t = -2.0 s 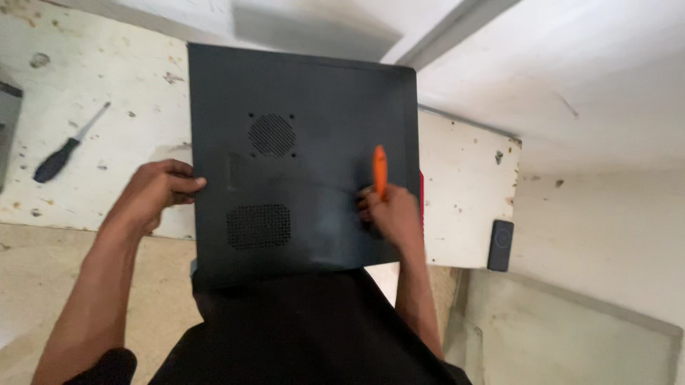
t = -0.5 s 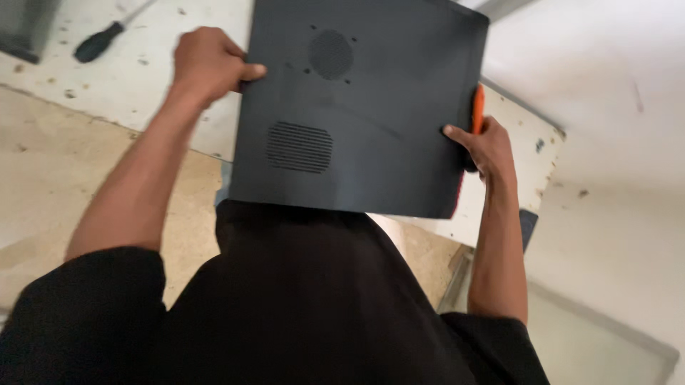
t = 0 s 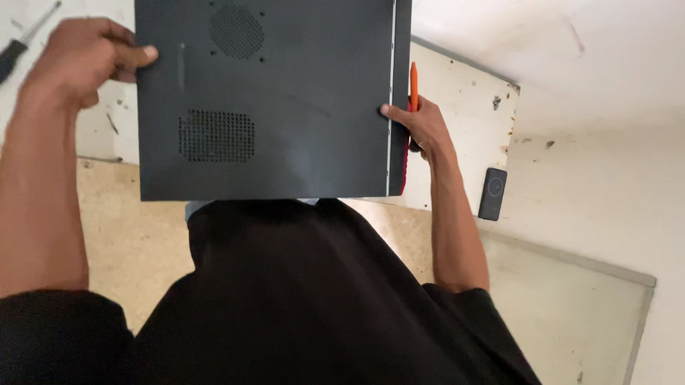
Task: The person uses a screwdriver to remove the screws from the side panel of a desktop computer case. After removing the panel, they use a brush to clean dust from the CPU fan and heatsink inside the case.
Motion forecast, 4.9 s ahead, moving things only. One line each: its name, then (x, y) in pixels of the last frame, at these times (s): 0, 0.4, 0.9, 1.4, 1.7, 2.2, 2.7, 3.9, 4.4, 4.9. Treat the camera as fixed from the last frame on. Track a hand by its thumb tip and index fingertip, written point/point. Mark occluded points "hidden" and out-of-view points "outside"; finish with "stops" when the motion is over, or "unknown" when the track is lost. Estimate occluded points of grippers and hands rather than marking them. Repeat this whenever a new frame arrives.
black vented side panel: (265, 86) (267, 78) (268, 78) (269, 81) (268, 82) (258, 82) (260, 79) (245, 30) (293, 4) hidden
orange-handled brush: (414, 102) (414, 105) (414, 109) (411, 104) (411, 98) (409, 98) (410, 96) (464, 48) (536, 48) (592, 40)
left hand: (150, 57)/(137, 39) (144, 45)/(137, 39) (148, 17)/(132, 19) outside outside outside outside unknown
right hand: (380, 108)/(406, 114) (387, 103)/(391, 101) (382, 102)/(390, 105) (386, 100)/(388, 99) (388, 98)/(390, 97) (386, 95)/(387, 96) (384, 92)/(387, 95) (432, 49)/(436, 52) (495, 45)/(502, 42) (612, 7)/outside

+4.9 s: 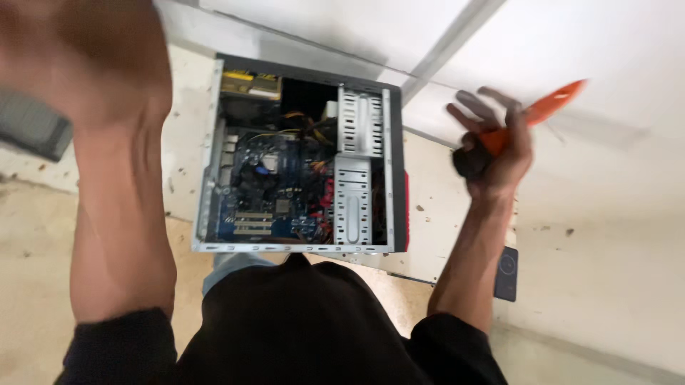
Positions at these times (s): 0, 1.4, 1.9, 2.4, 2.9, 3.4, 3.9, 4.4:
black vented side panel: hidden (576, 194) (579, 197) (513, 146) (497, 116) (484, 115) (472, 97) (471, 105)
orange-handled brush: (516, 126) hidden outside (598, 142) (559, 95) (544, 86) (516, 84) (403, 182)
desktop computer case: (304, 158) (304, 158) (304, 158) (304, 158) (304, 158) (304, 158) (304, 158) (282, 163)
CPU fan and heatsink: (265, 158) (263, 166) (269, 150) (263, 155) (265, 157) (267, 158) (261, 161) (251, 156)
left hand: (48, 25)/(114, 66) (263, 180)/(255, 162) (273, 156)/(255, 138) (267, 166)/(260, 145) (267, 167)/(261, 146) (269, 169)/(265, 147) (263, 172)/(260, 149) (212, 165)/(185, 129)
right hand: (521, 105)/(483, 101) outside (630, 251)/(673, 243) (611, 134)/(589, 130) (555, 93)/(552, 94) (540, 89)/(544, 82) (513, 83)/(518, 70) (377, 180)/(394, 185)

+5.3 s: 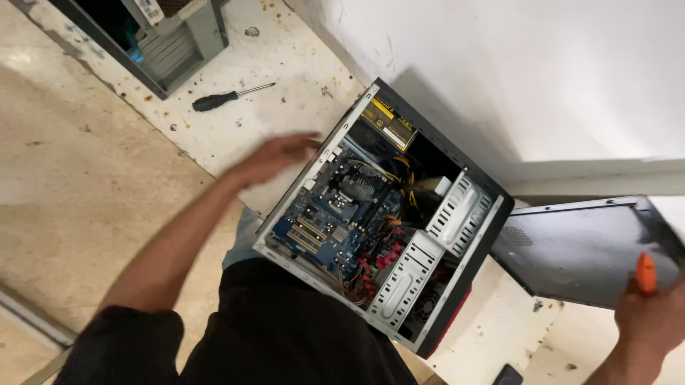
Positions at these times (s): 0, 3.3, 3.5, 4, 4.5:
black vented side panel: (583, 251) (191, 78) stops
orange-handled brush: (646, 276) hidden (484, 218) (471, 299) (481, 318)
black-handled screwdriver: (231, 96) (105, 158) (180, 170) (304, 164) (335, 169)
desktop computer case: (383, 216) (383, 216) (383, 216) (391, 215) (406, 230)
left hand: (314, 149)/(317, 130) (133, 143)/(137, 136) (203, 163)/(195, 150) (328, 179)/(321, 148) (338, 189)/(349, 161)

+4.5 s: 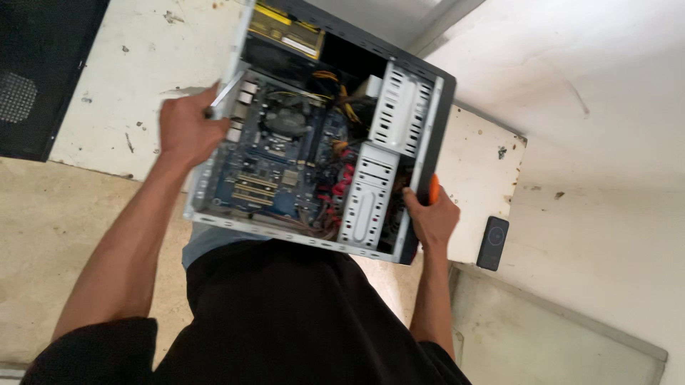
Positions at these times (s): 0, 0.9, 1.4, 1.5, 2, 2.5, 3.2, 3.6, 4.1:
orange-handled brush: (433, 191) (461, 190) (434, 181) (433, 178) (431, 174) (426, 174) (299, 96) (270, 94) (264, 94)
black-handled screwdriver: (215, 105) (215, 99) (191, 117) (190, 101) (175, 121) stops
desktop computer case: (321, 137) (354, 143) (333, 141) (332, 139) (323, 131) (320, 134) (317, 125) stops
CPU fan and heatsink: (287, 119) (287, 119) (287, 119) (287, 119) (285, 116) (271, 116) (276, 134) (258, 114) (257, 119)
left hand: (224, 124)/(221, 88) (234, 100)/(228, 89) (188, 122)/(175, 107) (181, 104)/(168, 88) (287, 122)/(270, 91) (264, 113)/(277, 93) (268, 141)/(278, 118) (255, 142)/(257, 118) (257, 144)/(257, 120)
right hand: (405, 193)/(422, 195) (435, 187)/(452, 189) (406, 180)/(424, 178) (406, 180)/(425, 174) (406, 176)/(426, 166) (401, 172)/(425, 162) (296, 106)/(297, 102) (283, 93)/(283, 97) (282, 93)/(280, 89)

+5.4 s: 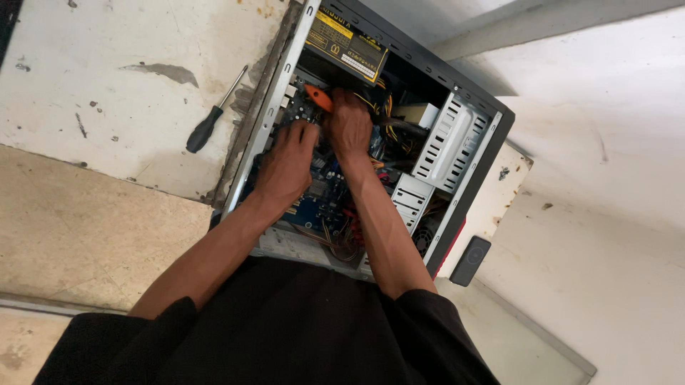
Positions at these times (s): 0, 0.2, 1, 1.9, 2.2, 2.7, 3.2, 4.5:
orange-handled brush: (321, 99) (318, 97) (370, 132) (420, 282) (436, 294) (458, 300) (447, 263) (371, 335)
CPU fan and heatsink: (306, 123) (305, 121) (334, 151) (348, 206) (322, 226) (337, 255) (342, 243) (339, 214)
left hand: (301, 159)/(313, 138) (302, 160)/(313, 139) (304, 174)/(324, 161) (318, 181)/(345, 145) (285, 178)/(334, 157) (307, 209)/(357, 196) (310, 202)/(356, 190) (303, 165)/(367, 163)
right hand: (332, 115)/(335, 95) (335, 111)/(334, 97) (359, 126)/(362, 114) (424, 266)/(402, 205) (497, 310)/(414, 248) (446, 292)/(444, 252) (448, 263)/(442, 214) (350, 287)/(349, 273)

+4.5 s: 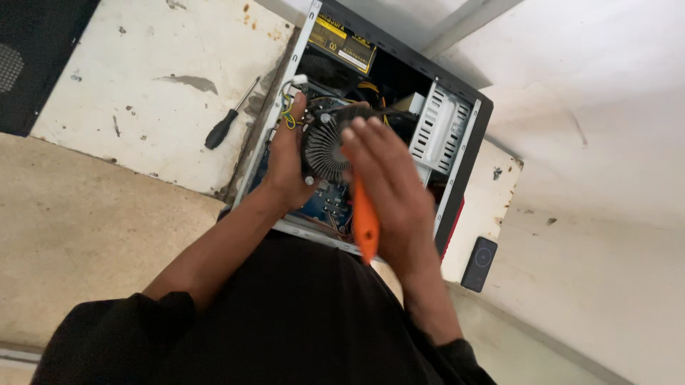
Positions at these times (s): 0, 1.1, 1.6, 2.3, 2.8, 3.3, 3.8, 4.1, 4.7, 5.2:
orange-handled brush: (364, 203) (366, 196) (385, 200) (401, 180) (390, 183) (392, 200) (407, 184) (376, 231) (399, 198) (402, 203)
CPU fan and heatsink: (334, 148) (338, 152) (337, 156) (335, 150) (331, 143) (328, 141) (326, 132) (326, 144) (321, 149) (320, 149)
left hand: (301, 96)/(356, 106) (307, 105)/(360, 122) (314, 107)/(359, 124) (301, 102)/(351, 118) (296, 101)/(337, 112) (291, 98)/(342, 108) (285, 94)/(338, 98) (292, 97)/(348, 104) (289, 105)/(345, 98) (284, 106)/(344, 97)
right hand: (344, 168)/(339, 131) (350, 186)/(342, 160) (365, 182)/(356, 161) (383, 168)/(372, 148) (361, 174)/(363, 157) (356, 188)/(362, 167) (367, 173)/(377, 154) (343, 203)/(335, 187) (362, 184)/(371, 160) (367, 188)/(371, 171)

